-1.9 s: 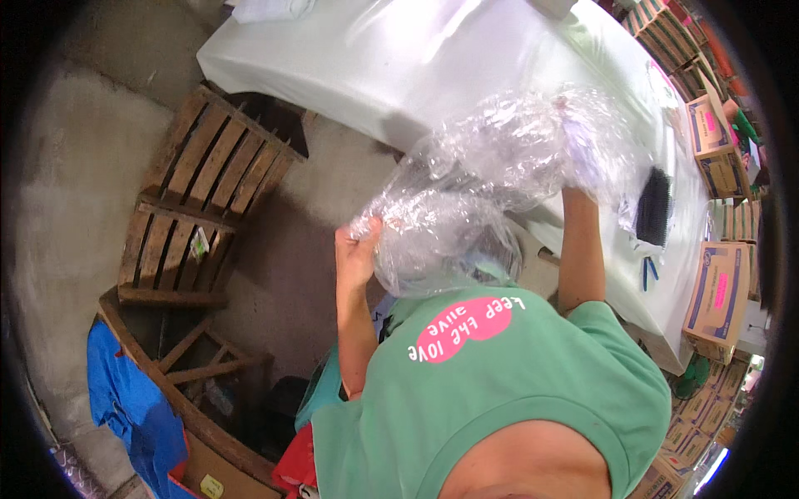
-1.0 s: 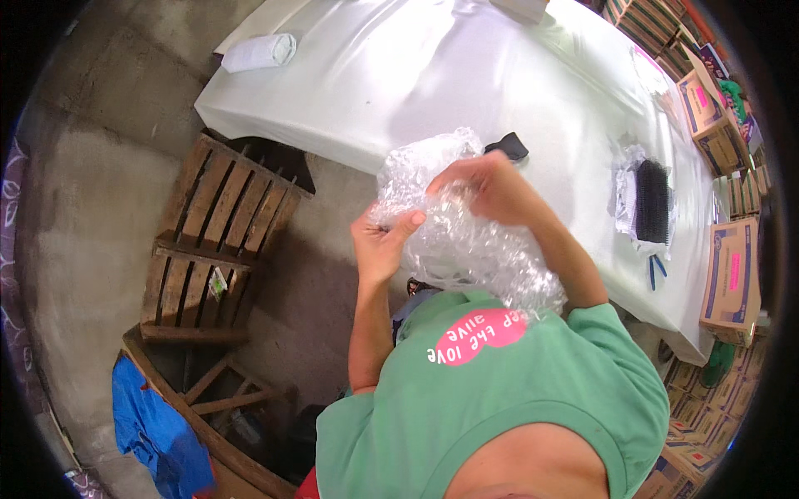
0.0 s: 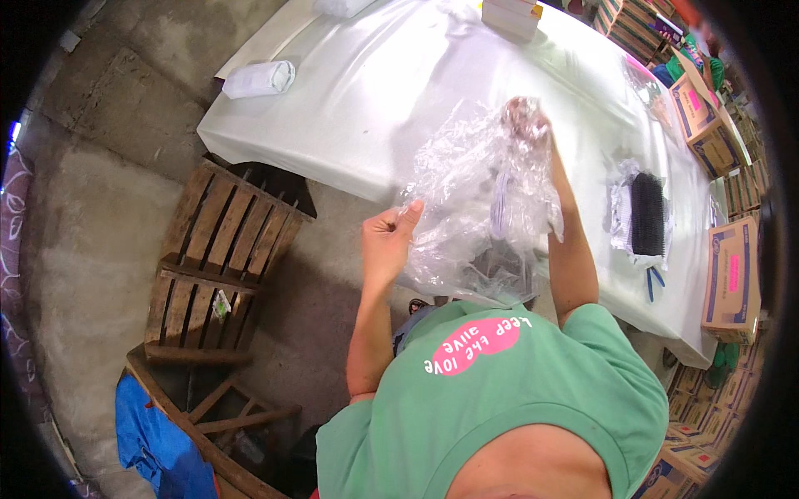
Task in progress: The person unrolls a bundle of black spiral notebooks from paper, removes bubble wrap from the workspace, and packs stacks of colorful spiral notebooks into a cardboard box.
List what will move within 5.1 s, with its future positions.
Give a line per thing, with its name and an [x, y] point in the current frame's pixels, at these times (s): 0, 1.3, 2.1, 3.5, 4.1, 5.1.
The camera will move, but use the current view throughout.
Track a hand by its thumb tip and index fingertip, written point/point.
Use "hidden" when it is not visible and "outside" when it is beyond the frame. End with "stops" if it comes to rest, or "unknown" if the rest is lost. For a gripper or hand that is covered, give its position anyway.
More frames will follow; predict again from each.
clear plastic bag: [468, 262] [441, 269] [408, 280] [370, 280] [385, 292] [422, 309]
crinkled clear plastic wrap: [493, 168] [396, 230] hidden hidden hidden [398, 226]
left hand: [412, 202]/[405, 236] [362, 237]/[390, 265] [362, 273]/[378, 248] [323, 287]/[339, 253] [313, 278]/[328, 255] [389, 265]/[384, 291]
right hand: [521, 107]/[510, 95] [440, 248]/[427, 245] [402, 301]/[382, 290] [386, 296]/[382, 288] [485, 229]/[467, 217] [388, 292]/[392, 267]

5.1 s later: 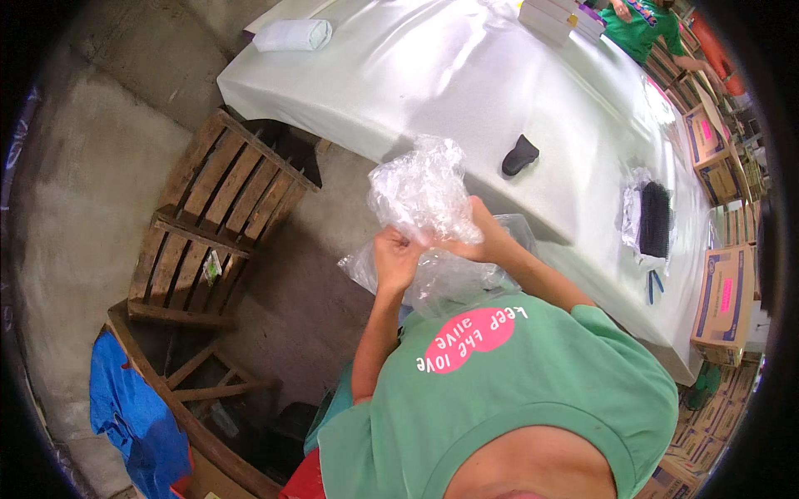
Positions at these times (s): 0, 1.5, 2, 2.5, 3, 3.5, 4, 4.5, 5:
clear plastic bag: [449, 272] [436, 215] [431, 263] [421, 229] [405, 222] [337, 236] [293, 192] [310, 170] [290, 165]
crinkled clear plastic wrap: [424, 190] [476, 105] [463, 108] stops
left hand: [419, 223]/[411, 249] [360, 193]/[372, 200] [417, 255]/[399, 215] [371, 252]/[371, 251] [474, 254]/[485, 234] [279, 227]/[303, 218] [320, 170]/[325, 170] [302, 218]/[303, 220] [310, 216]/[312, 220]
right hand: [425, 244]/[430, 220] [599, 82]/[606, 91] [410, 239]/[378, 223] [510, 160]/[496, 135] [378, 243]/[365, 209] [389, 252]/[365, 218] [336, 196]/[335, 184] [307, 160]/[311, 158] [285, 172]/[296, 166]

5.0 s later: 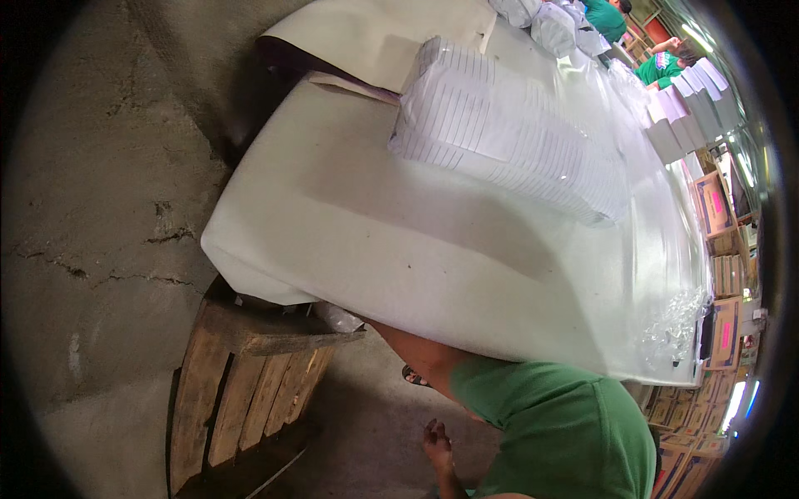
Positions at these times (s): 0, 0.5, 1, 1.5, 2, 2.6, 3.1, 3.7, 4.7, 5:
clear plastic bag: [337, 317] [359, 320] [359, 320] [359, 320] [359, 320] [359, 320] [359, 320] [359, 320] hidden hidden
crinkled clear plastic wrap: [674, 322] [674, 322] [674, 322] [674, 322] [703, 276] [720, 279] [718, 304] [698, 289] [688, 293] [682, 303]
left hand: [441, 425]/[434, 421] [428, 432]/[416, 418] [677, 426]/[696, 381] [692, 321]/[687, 292] [719, 280]/[716, 287] [720, 309]/[707, 290] [754, 309]/[760, 288] [729, 288]/[731, 265] [679, 316]/[680, 302] [723, 314]/[725, 312]
right hand: [333, 329]/[344, 314] [406, 400]/[392, 407] [666, 382]/[661, 363] [670, 321]/[668, 315] [713, 293]/[708, 289] [741, 289]/[741, 281] [715, 294]/[715, 299] [713, 323]/[708, 310] [730, 353]/[726, 353] [692, 302]/[693, 294]

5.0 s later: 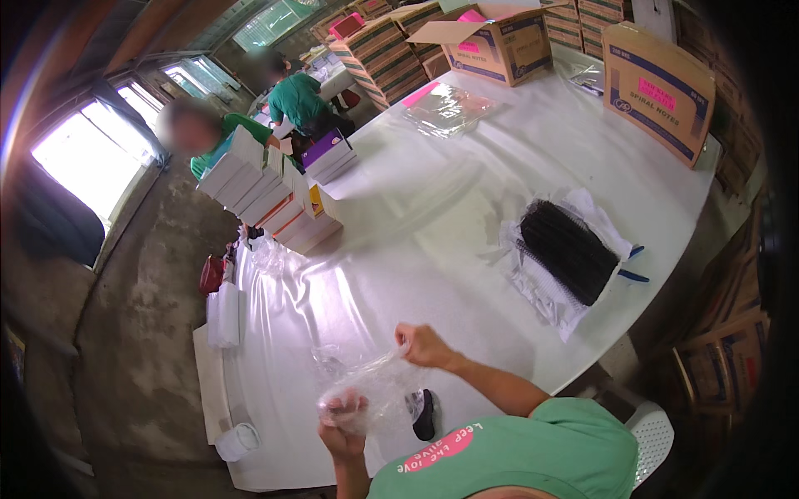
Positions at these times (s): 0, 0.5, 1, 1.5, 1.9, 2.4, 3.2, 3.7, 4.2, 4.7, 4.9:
crinkled clear plastic wrap: [368, 387] [371, 392] [369, 391] [378, 415] [356, 429] [362, 414] [323, 404] [325, 393] [303, 389] stops
small clear plastic scrap: hidden hidden [395, 324] [426, 376] [426, 376] [441, 362] hidden hidden hidden hidden hidden
left hand: [330, 410]/[334, 402] [318, 423]/[339, 382] [343, 428]/[335, 403] [349, 449]/[344, 423] [349, 437]/[348, 435] [355, 424]/[348, 400] [288, 431]/[285, 417] [321, 418]/[326, 406] [307, 416]/[315, 415] [387, 434]/[394, 415] [509, 425]/[521, 397]
right hand: [399, 353]/[396, 342] [386, 398]/[378, 390] [379, 354]/[370, 333] [393, 409]/[368, 397] [387, 426]/[372, 422] [441, 359]/[436, 351] [325, 416]/[301, 399] [335, 408]/[329, 384] [314, 426]/[301, 420] [562, 385]/[557, 373] [617, 332]/[614, 318]

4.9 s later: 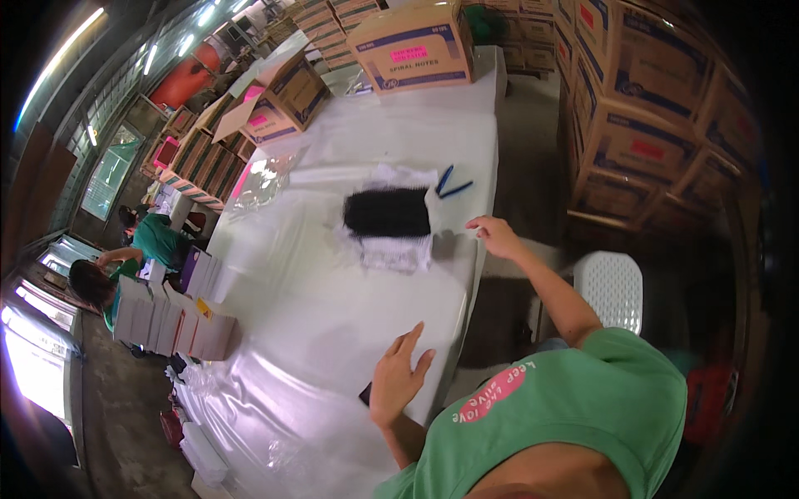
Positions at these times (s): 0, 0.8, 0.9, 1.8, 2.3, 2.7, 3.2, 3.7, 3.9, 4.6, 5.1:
blue-handled pliers: [449, 186] [437, 139] [437, 104] outside outside [355, 4] [352, 26] [348, 26] [339, 8] outside outside
left hand: [428, 353]/[418, 326] [454, 151]/[440, 131] [437, 128]/[422, 110] [383, 69]/[378, 60] [368, 28]/[345, 33] [364, 31]/[349, 43] [365, 29]/[353, 42] [362, 24]/[354, 34] [361, 19]/[354, 29] [402, 17]/[393, 17] outside
right hand: [480, 234]/[468, 227] [449, 142]/[448, 138] [447, 108]/[446, 105] outside outside [359, 16]/[359, 17] [354, 31]/[350, 32] [352, 30]/[349, 30] [345, 17]/[344, 18] [427, 10]/[434, 7] outside/[478, 1]

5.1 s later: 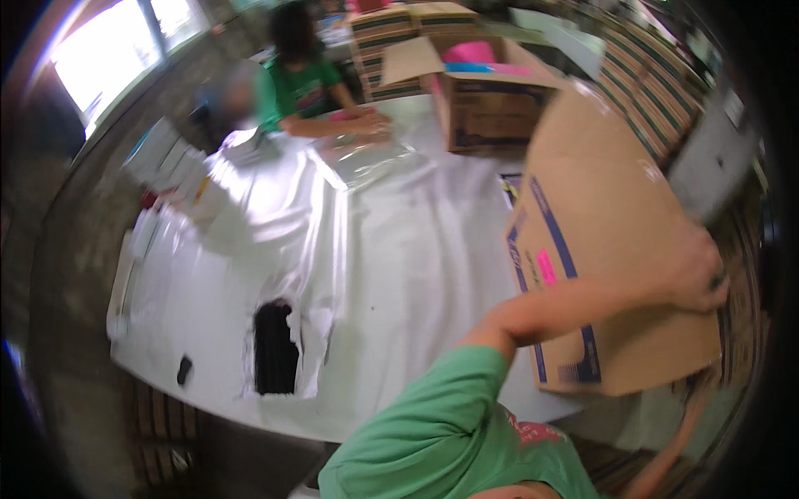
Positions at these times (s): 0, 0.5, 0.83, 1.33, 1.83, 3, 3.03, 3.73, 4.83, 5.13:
blue-handled pliers: [702, 322] [694, 380] [684, 392] [687, 379] [689, 378] [669, 127] [654, 116] [617, 123] [398, 350] [425, 357]
taped Spiral Notes cardboard box with pink label: [612, 262] [612, 272] [634, 291] [612, 290] [609, 275] [600, 276] [595, 273] [598, 284] [569, 274] [569, 274]
left hand: [711, 289]/[696, 278] [533, 361]/[524, 349] [621, 293]/[629, 274] [664, 340]/[678, 334] [688, 342]/[699, 341] [638, 156]/[624, 153] [628, 151]/[620, 151] [664, 181]/[664, 158] [402, 341]/[415, 334] [428, 351]/[421, 337]
right hand: [711, 358]/[710, 347] [701, 376]/[702, 372] [679, 367]/[685, 367] [682, 359]/[686, 359] [684, 357]/[687, 356] [664, 133]/[659, 128] [651, 124]/[646, 120] [615, 134]/[613, 138] [549, 337]/[551, 298] [644, 285]/[645, 263]

